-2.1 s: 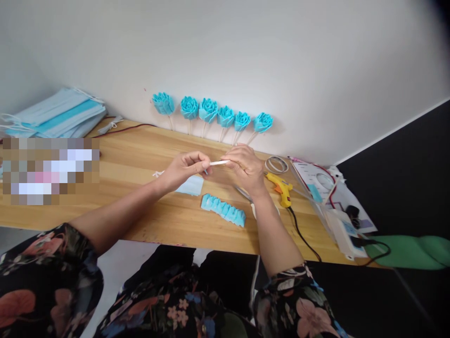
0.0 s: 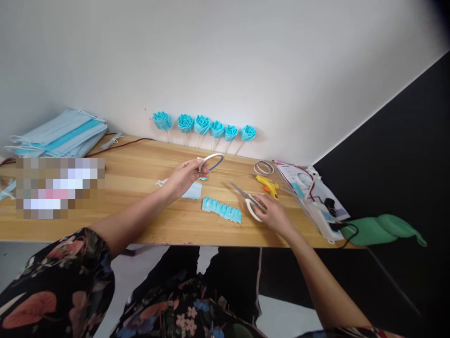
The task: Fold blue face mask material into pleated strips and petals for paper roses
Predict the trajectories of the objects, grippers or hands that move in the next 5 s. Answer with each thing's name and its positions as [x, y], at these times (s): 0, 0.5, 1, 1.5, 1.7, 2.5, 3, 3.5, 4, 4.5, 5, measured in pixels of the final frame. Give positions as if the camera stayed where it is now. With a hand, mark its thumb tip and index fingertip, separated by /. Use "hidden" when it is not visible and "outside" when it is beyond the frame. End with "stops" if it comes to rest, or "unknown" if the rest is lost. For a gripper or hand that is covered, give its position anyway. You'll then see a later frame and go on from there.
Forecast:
thin white tape roll: [211, 163] [211, 162] [213, 164] [215, 165] [216, 166] [214, 165] [216, 166] [218, 166] [219, 166] [220, 165] [219, 169]
white-handled scissors: [249, 200] [239, 193] [225, 186] [224, 184] [224, 180] [216, 200] [231, 192] [229, 188] [229, 188] [232, 190] [227, 208]
left hand: [204, 159]/[206, 168] [204, 160]/[207, 168] [207, 162]/[209, 171] [208, 164]/[209, 172] [211, 168]/[211, 174] [209, 167]/[206, 175] [207, 163]/[207, 173] [209, 165]/[210, 175] [210, 169]/[212, 174] [210, 172]/[215, 174] [214, 179]/[215, 182]
right hand: [254, 206]/[251, 196] [238, 210]/[225, 197] [228, 196]/[210, 198] [225, 192]/[207, 193] [226, 186]/[207, 189] [215, 216]/[202, 209] [237, 203]/[214, 201] [233, 197]/[211, 198] [235, 196]/[211, 196] [239, 194]/[214, 202] [230, 220]/[208, 219]

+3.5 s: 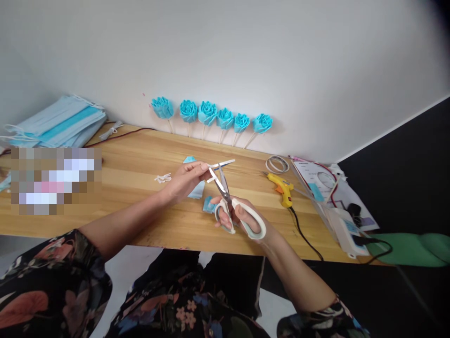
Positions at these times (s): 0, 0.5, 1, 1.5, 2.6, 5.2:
thin white tape roll: [221, 164] [223, 166] [225, 164] [225, 168] [235, 173] [235, 173]
white-handled scissors: [230, 202] [230, 201] [235, 203] [229, 223] [281, 225] [255, 207]
long pleated blue strip: [212, 206] [212, 206] [212, 206] [212, 206] [212, 206] [224, 216]
left hand: [209, 165]/[211, 176] [210, 171]/[214, 175] [211, 174]/[217, 175] [216, 181]/[217, 183] [224, 333]/[266, 302] unknown
right hand: [237, 206]/[211, 202] [239, 205]/[211, 201] [244, 202]/[214, 208] [230, 236]/[206, 228] [270, 215]/[263, 219] [217, 211]/[214, 198]

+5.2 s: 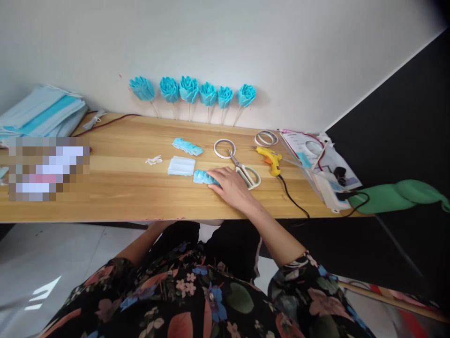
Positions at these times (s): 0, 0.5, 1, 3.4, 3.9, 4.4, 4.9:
long pleated blue strip: [210, 178] [206, 166] stops
short blue petal strip: [188, 146] [188, 146] [189, 147] [166, 132] stops
pale blue mask piece: [181, 166] [181, 166] [181, 166] [181, 166] [191, 143] [192, 140] [195, 142]
right hand: [210, 185]/[206, 174] [214, 157]/[207, 152] [197, 145]/[195, 146] [196, 152]/[195, 159] [205, 150]/[198, 142] [206, 150]/[198, 145] [205, 148]/[205, 149]

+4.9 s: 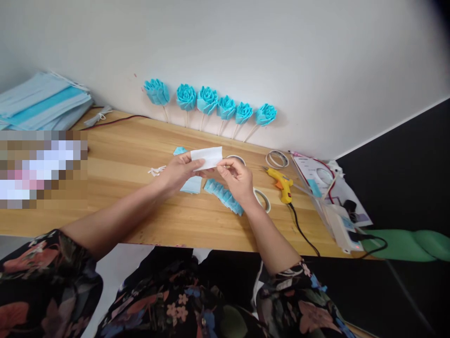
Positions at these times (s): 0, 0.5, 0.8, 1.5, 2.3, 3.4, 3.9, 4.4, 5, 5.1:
pale blue mask piece: [207, 158] [209, 159] [209, 159] [210, 162] [211, 166] [208, 159] [211, 163] [213, 164] [215, 169] [215, 173]
left hand: [208, 160]/[212, 158] [208, 159]/[212, 158] [211, 162]/[211, 149] [209, 167]/[210, 145] [212, 170]/[207, 179] [210, 166]/[202, 178] [213, 170]/[207, 179] [211, 168]/[205, 170] [212, 171]/[207, 179] [213, 174]/[209, 182]
right hand: [218, 167]/[216, 167] [218, 165]/[217, 166] [218, 165]/[220, 159] [212, 171]/[213, 153] [219, 166]/[219, 153] [214, 170]/[213, 169] [216, 167]/[217, 156] [212, 171]/[210, 160] [214, 169]/[212, 164] [215, 169]/[213, 165]

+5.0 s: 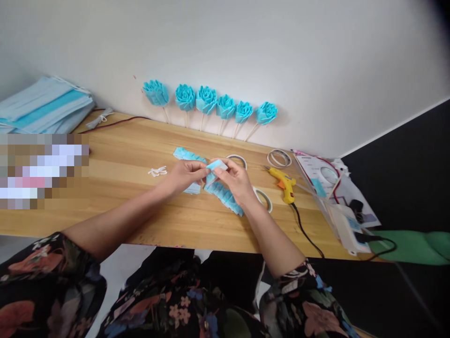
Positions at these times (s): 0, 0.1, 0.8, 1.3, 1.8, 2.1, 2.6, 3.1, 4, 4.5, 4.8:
right hand: [213, 169]/[211, 163] [214, 168]/[213, 164] [215, 171]/[211, 169] [218, 170]/[209, 169] [216, 165]/[211, 164] [208, 172]/[208, 174] [218, 164]/[222, 172] [222, 161]/[221, 174] [218, 164]/[221, 171] [221, 162]/[216, 172] [211, 170]/[211, 171]

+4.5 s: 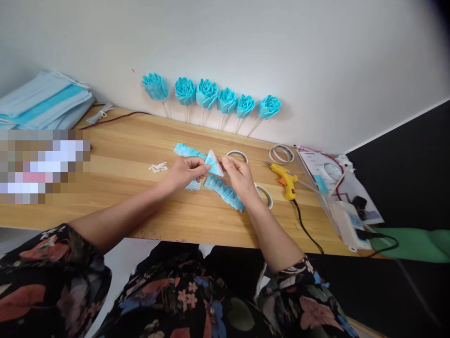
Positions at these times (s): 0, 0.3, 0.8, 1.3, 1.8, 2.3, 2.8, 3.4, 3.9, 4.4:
left hand: [214, 168]/[203, 176] [213, 166]/[203, 176] [209, 166]/[203, 176] [211, 163]/[206, 171] [210, 164]/[207, 172] [212, 170]/[204, 178] [211, 169]/[203, 176] [215, 175]/[205, 179] [210, 162]/[200, 167] [210, 164]/[202, 169]
right hand: [220, 159]/[216, 169] [211, 167]/[211, 168] [211, 166]/[210, 166] [217, 161]/[219, 166] [215, 162]/[217, 166] [215, 162]/[214, 162] [216, 162]/[218, 171] [215, 163]/[215, 170] [219, 166]/[213, 155] [214, 165]/[214, 167]

